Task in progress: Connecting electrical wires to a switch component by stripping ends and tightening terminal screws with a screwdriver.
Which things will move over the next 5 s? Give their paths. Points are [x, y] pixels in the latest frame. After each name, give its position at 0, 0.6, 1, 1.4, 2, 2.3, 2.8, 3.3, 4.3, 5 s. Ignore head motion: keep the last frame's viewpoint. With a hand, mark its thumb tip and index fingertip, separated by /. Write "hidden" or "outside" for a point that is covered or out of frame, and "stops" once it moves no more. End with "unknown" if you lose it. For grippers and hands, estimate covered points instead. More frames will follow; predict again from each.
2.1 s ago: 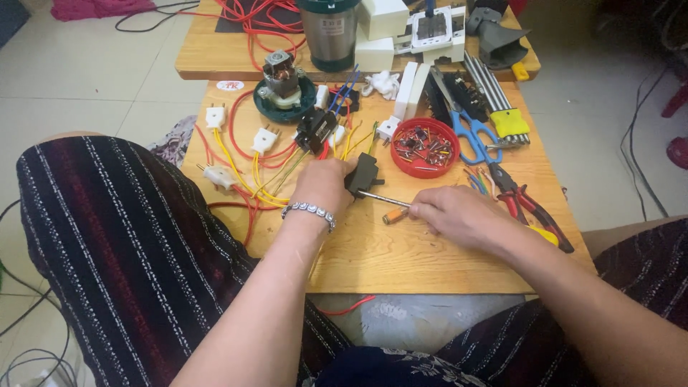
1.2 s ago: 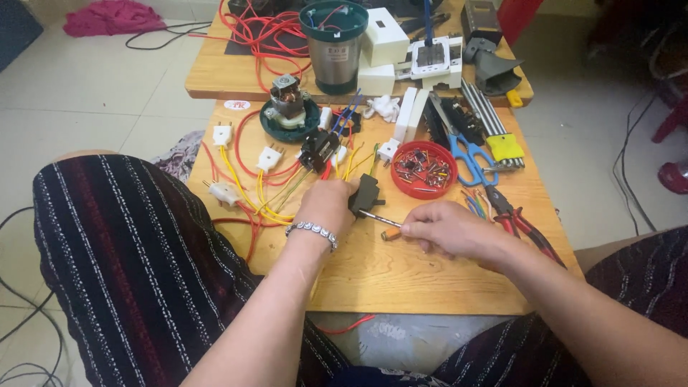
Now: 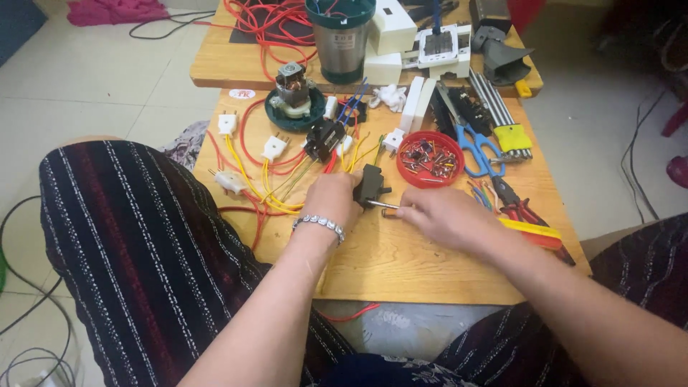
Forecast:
large yellow and red screwdriver: [468, 221] [463, 225] [470, 230] [463, 228] [455, 228] [455, 225] [462, 230] stops
left hand: [356, 212]/[360, 178] [355, 208]/[363, 178] [354, 207]/[362, 179] [357, 208]/[360, 177] [358, 210]/[359, 177] [359, 207]/[358, 178] [357, 211]/[352, 197] stops
right hand: [404, 212]/[405, 217] [402, 216]/[406, 230] [397, 211]/[392, 211] [394, 212]/[393, 224] [386, 213]/[383, 223] [383, 212]/[386, 221] [378, 209]/[383, 219] [380, 213]/[388, 211] [379, 202]/[381, 208] [378, 211]/[381, 210]

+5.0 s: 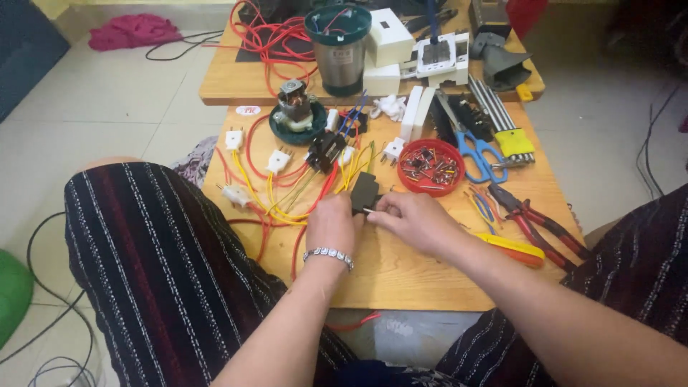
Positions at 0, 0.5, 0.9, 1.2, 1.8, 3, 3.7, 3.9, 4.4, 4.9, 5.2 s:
black switch with attached wires: [364, 190] [364, 189] [365, 189] [363, 190] [365, 190] [390, 175] [388, 174] [390, 171] [386, 171] [364, 172] [371, 174]
left hand: [357, 219]/[347, 210] [353, 214]/[348, 207] [352, 214]/[349, 207] [351, 215]/[348, 209] [354, 216]/[348, 209] [400, 212]/[385, 196] [379, 211]/[377, 193] [385, 213]/[378, 192] [391, 195]/[382, 189] [371, 183]/[359, 189] [370, 186]/[373, 191]
right hand: [376, 220]/[380, 218] [380, 214]/[375, 222] [380, 214]/[378, 229] [378, 213]/[374, 218] [373, 214]/[373, 225] [382, 171]/[403, 154] [382, 173]/[397, 153] [383, 172]/[404, 152] [381, 171]/[396, 153] [418, 189]/[422, 188] [501, 206]/[503, 209]

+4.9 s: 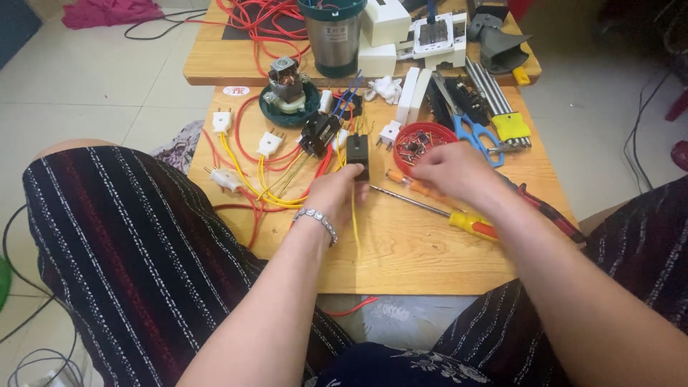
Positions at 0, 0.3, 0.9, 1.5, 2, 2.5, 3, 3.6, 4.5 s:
black switch with attached wires: [357, 155] [364, 156] [366, 153] [368, 146] [370, 146] [372, 147] [365, 149] [367, 147] [364, 136]
small orange screwdriver: [414, 185] [414, 185] [414, 185] [414, 185] [414, 185] [414, 185] [414, 185] [414, 185] [416, 168]
short yellow-green wire: hidden [475, 194] [468, 171] [404, 205] [405, 212] [408, 209] [410, 216] [398, 232] [398, 232]
left hand: [364, 166]/[351, 172] [363, 169]/[366, 174] [377, 166]/[366, 168] [382, 162]/[369, 159] [383, 161]/[369, 160] [386, 162]/[371, 159] [376, 155]/[363, 162] [376, 168]/[367, 158] [372, 168]/[362, 148]
right hand: [412, 173]/[416, 172] [495, 191]/[498, 194] [462, 178]/[465, 171] [402, 199]/[400, 189] [395, 201]/[396, 190] [397, 197]/[398, 188] [396, 206]/[398, 193] [426, 191]/[424, 185] [429, 177]/[417, 167]

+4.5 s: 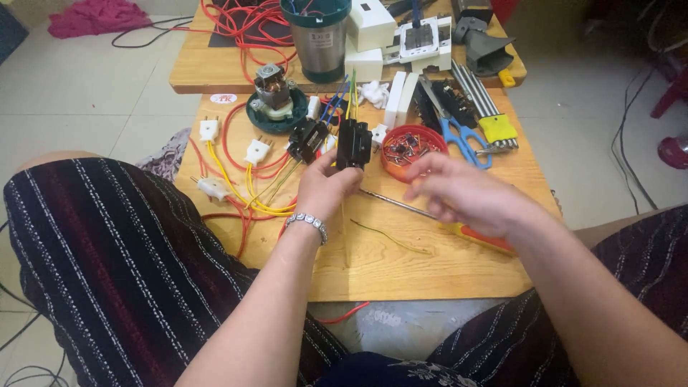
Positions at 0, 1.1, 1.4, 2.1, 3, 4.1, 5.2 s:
black switch with attached wires: [354, 144] [359, 159] [361, 159] [360, 159] [356, 158] [353, 158] [341, 152]
small orange screwdriver: [404, 175] [396, 188] [397, 189] [397, 186] [395, 181] [393, 178] [431, 206]
short yellow-green wire: [389, 238] [389, 238] [389, 238] [389, 238] [389, 238] [389, 238] [398, 217]
left hand: [363, 176]/[352, 155] [364, 187]/[353, 170] [363, 190]/[355, 172] [362, 190]/[352, 171] [361, 188]/[352, 170] [359, 189]/[350, 172] [348, 165]/[336, 159]
right hand: [418, 183]/[407, 173] [406, 195]/[396, 189] [403, 198]/[399, 186] [405, 194]/[395, 185] [406, 184]/[397, 182] [403, 181]/[396, 175] [392, 222]/[396, 220]

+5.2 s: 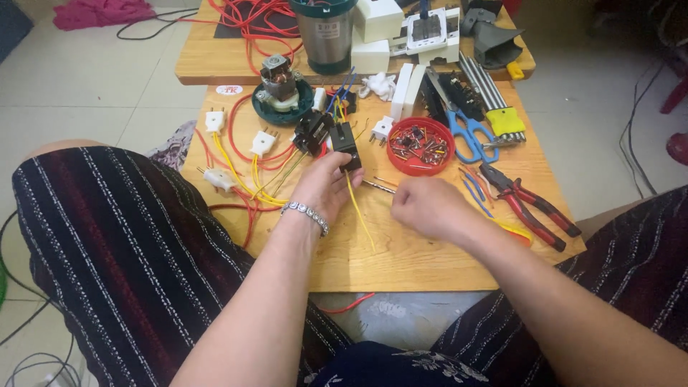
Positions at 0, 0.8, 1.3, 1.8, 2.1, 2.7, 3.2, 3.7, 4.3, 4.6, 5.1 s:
black switch with attached wires: [345, 144] [354, 141] [355, 141] [356, 142] [358, 141] [369, 146] [375, 161] [379, 163] [374, 157] [370, 163] [372, 157]
short yellow-green wire: [402, 209] [385, 204] [384, 203] [387, 194] [386, 194] [372, 218] [353, 218] hidden hidden hidden [358, 214]
left hand: [351, 156]/[339, 151] [363, 153]/[348, 151] [366, 151]/[345, 150] [364, 152]/[349, 149] [371, 156]/[352, 147] [371, 169]/[356, 150] [368, 188]/[365, 163] [375, 188]/[370, 158] [353, 181]/[357, 135] [353, 189]/[357, 146] [372, 190]/[367, 196]
right hand: [395, 213]/[399, 212] [380, 197]/[382, 190] [380, 195]/[381, 189] [385, 196]/[385, 186] [386, 193]/[384, 184] [367, 202]/[372, 198] [361, 204]/[363, 201] [380, 159]/[403, 145] [375, 147]/[385, 150] [369, 156]/[382, 156] [369, 150]/[385, 150]

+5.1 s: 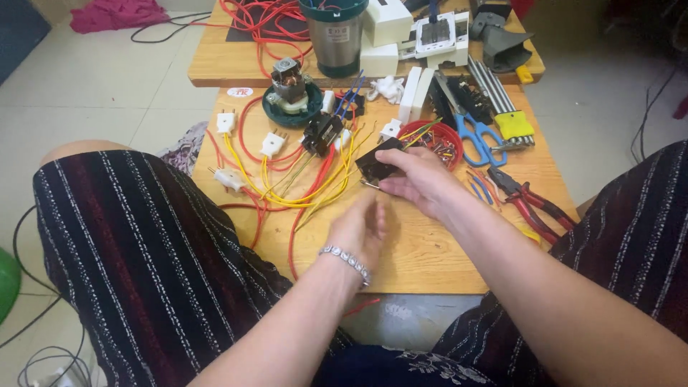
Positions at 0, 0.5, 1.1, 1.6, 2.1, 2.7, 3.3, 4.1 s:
black switch with attached wires: [380, 160] [383, 161] [382, 157] [379, 159] [376, 160] [376, 161] [375, 160] [364, 156]
short yellow-green wire: [365, 217] [348, 189] [339, 181] [330, 183] [321, 183] [318, 183] [314, 181] [306, 177]
left hand: [379, 194]/[374, 199] [346, 181]/[352, 181] [349, 161]/[356, 168] [351, 163]/[356, 165] [354, 166]/[354, 169] [352, 162]/[353, 166] [363, 159]/[360, 165] [349, 161]/[343, 162]
right hand: [377, 153]/[392, 154] [379, 150]/[392, 155] [381, 146]/[393, 154] [379, 150]/[393, 157] [375, 148]/[390, 159] [374, 145]/[386, 160] [375, 146]/[386, 161] [429, 199]/[430, 197]

